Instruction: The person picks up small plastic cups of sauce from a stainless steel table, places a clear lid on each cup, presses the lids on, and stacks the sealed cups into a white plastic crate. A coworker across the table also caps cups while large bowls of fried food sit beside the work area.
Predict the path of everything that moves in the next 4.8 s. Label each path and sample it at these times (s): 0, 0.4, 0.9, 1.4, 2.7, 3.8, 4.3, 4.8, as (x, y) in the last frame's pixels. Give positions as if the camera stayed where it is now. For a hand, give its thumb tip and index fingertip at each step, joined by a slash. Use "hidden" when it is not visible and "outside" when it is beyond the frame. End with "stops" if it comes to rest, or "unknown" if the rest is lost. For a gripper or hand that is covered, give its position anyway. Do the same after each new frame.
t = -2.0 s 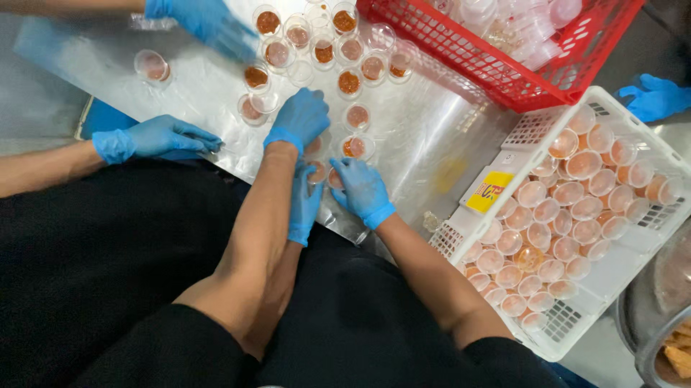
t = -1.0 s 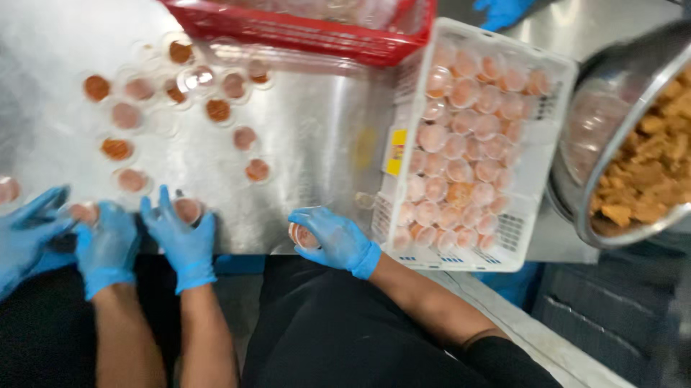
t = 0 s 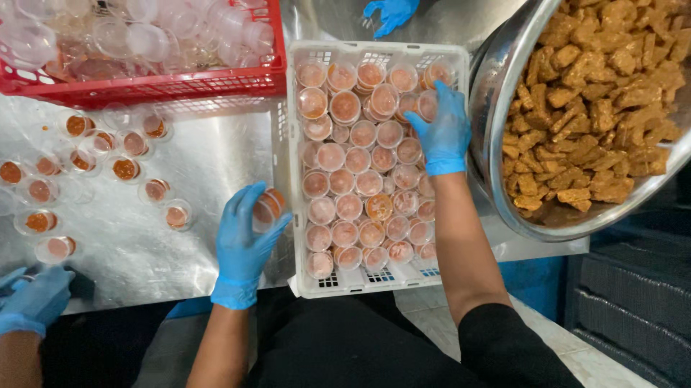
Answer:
small plastic sauce cup: (428, 106) (433, 130) (435, 131) (439, 102) hidden hidden hidden hidden
small plastic sauce cup: (267, 208) (336, 191) (359, 152) (329, 173) hidden hidden hidden hidden
small plastic sauce cup: (176, 217) (176, 217) (176, 217) (176, 217) (176, 217) (176, 217) (186, 211) (189, 227)
clear plastic lid: hidden hidden hidden hidden hidden hidden (137, 213) (147, 245)
left hand: (288, 217)/(259, 186) (358, 203)/(343, 166) (377, 161)/(373, 122) (350, 187)/(328, 149) (398, 150)/(409, 122) (142, 222)/(136, 209) (135, 220)/(131, 214) (145, 251)/(146, 248)
right hand: (409, 116)/(437, 85) (429, 132)/(442, 120) (445, 134)/(432, 128) (451, 106)/(441, 99) (406, 234)/(394, 234) (169, 222)/(181, 212) (159, 214)/(179, 201) (179, 246)/(179, 220)

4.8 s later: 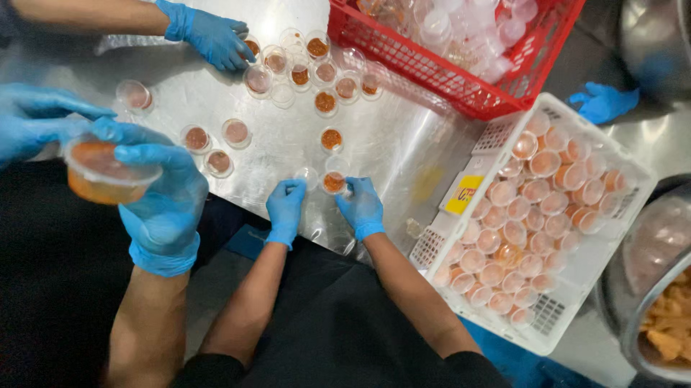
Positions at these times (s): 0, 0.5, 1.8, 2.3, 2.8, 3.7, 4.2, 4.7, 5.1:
small plastic sauce cup: (334, 182) (328, 209) hidden (365, 222) (370, 212) (359, 204) (379, 178) (358, 189) hidden
small plastic sauce cup: (331, 139) (331, 139) (331, 139) (331, 139) (331, 139) (331, 139) (315, 160) (345, 185) (353, 191)
clear plastic lid: (306, 178) (327, 210) hidden hidden hidden (358, 203) (379, 177) hidden hidden
left hand: (304, 182)/(300, 180) (326, 214)/(321, 200) (356, 202)/(352, 192) (363, 192)/(357, 182) (365, 179)/(360, 180) (351, 183)/(348, 183) (311, 170)/(291, 153) (338, 180)/(338, 174) (345, 187)/(344, 181)
right hand: (334, 196)/(346, 174) (332, 216)/(331, 192) (353, 190)/(360, 187) (362, 197)/(364, 192) (365, 181)/(368, 189) (360, 179)/(359, 192) (393, 168)/(404, 158) (350, 195)/(360, 177) (341, 196)/(339, 173)

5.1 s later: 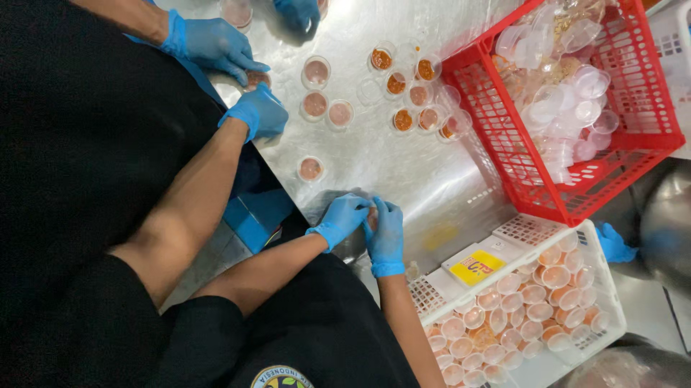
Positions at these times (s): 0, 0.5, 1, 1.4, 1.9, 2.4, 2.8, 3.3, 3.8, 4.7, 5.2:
small plastic sauce cup: (373, 216) (380, 214) (371, 218) (352, 229) (376, 242) (500, 301) (516, 275) stops
small plastic sauce cup: (310, 169) (310, 169) (310, 169) (375, 214) (377, 227) (383, 240) (363, 236) (479, 318) (579, 365) hidden hidden
small plastic sauce cup: hidden hidden hidden (333, 232) (333, 232) (333, 232) (333, 232) (335, 237) (337, 242) (471, 349) (524, 307)
left hand: (367, 208)/(369, 201) (367, 205)/(371, 203) (350, 172)/(359, 168) (393, 158)/(389, 159) (329, 232)/(342, 208) (336, 211)/(342, 189) (323, 200)/(322, 193) (386, 250)/(393, 235) (344, 259)/(364, 230) (478, 374)/(518, 362) (387, 316)/(399, 298)
right hand: (364, 217)/(375, 196) (360, 228)/(372, 204) (355, 228)/(381, 200) (346, 237)/(360, 214) (362, 248)/(390, 233) (525, 318)/(516, 303) (504, 274)/(541, 284) (421, 309)/(442, 291) (510, 316)/(519, 312) (461, 347)/(460, 333) (519, 314)/(527, 319)

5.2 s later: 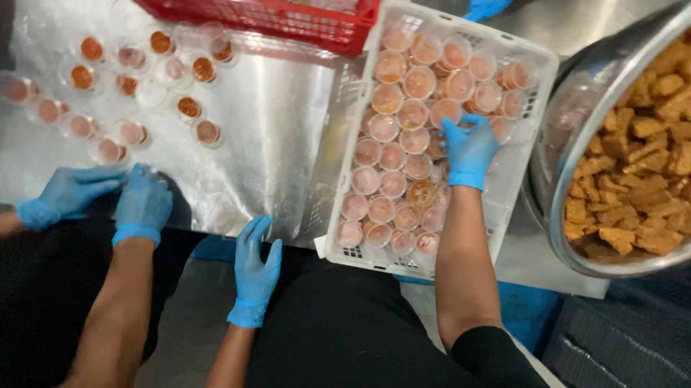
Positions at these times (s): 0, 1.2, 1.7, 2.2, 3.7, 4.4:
small plastic sauce cup: (207, 133) (234, 139) (218, 187) (466, 124) hidden hidden
left hand: (280, 240)/(269, 217) (200, 105)/(192, 105) (192, 206)/(206, 196) (257, 211)/(266, 201) (271, 212)/(278, 201) (238, 216)/(241, 207)
right hand: (445, 124)/(461, 121) (192, 155)/(193, 125) (203, 197)/(197, 175) (452, 138)/(480, 105) (477, 171)/(493, 162) (263, 165)/(253, 131)

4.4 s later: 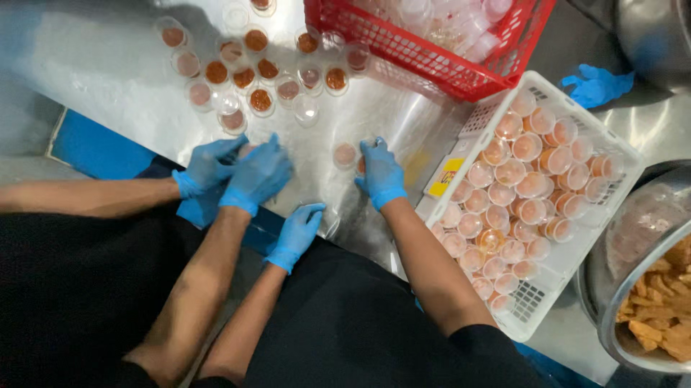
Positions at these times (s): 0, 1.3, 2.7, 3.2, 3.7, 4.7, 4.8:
small plastic sauce cup: (364, 165) (520, 255) hidden hidden hidden hidden hidden
small plastic sauce cup: (344, 155) (495, 232) hidden hidden hidden hidden hidden
small plastic sauce cup: hidden (361, 198) (347, 151) (328, 172) (499, 199) (524, 205) (524, 204)
small plastic sauce cup: hidden (349, 182) (301, 176) (307, 143) (357, 165) (520, 215) (521, 216)
left hand: (319, 214)/(321, 206) (486, 245)/(503, 225) (322, 179)/(306, 159) (306, 155)/(304, 135) (343, 173)/(343, 148) (467, 212)/(491, 193) (469, 213)/(492, 194)
right hand: (359, 176)/(363, 145) (520, 249)/(536, 244) (348, 160)/(349, 132) (326, 181)/(326, 157) (473, 201)/(505, 177) (499, 209)/(534, 189) (500, 209)/(536, 187)

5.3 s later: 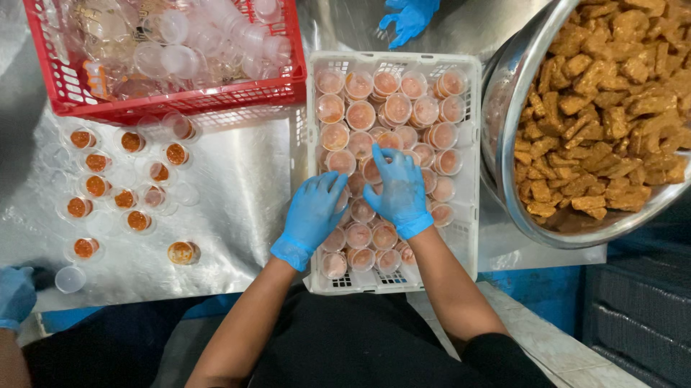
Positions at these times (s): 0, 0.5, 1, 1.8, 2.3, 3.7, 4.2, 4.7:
small cup of yellow-orange sauce: (182, 253) (182, 253) (182, 253) (182, 253) (182, 253) (197, 276) (442, 220) (454, 196)
small plastic sauce cup: hidden hidden hidden hidden (165, 263) (153, 260) (236, 253) (426, 213)
left hand: (342, 202)/(344, 174) (337, 202)/(340, 173) (340, 208)/(342, 176) (355, 221)/(357, 194) (357, 227)/(364, 196) (171, 266)/(150, 251) (241, 259)/(224, 245) (405, 219)/(411, 197)
right hand: (368, 186)/(375, 143) (366, 181)/(377, 151) (399, 197)/(405, 186) (369, 185)/(374, 173) (391, 205)/(389, 192) (209, 290)/(188, 260) (430, 229)/(449, 217) (451, 220)/(464, 203)

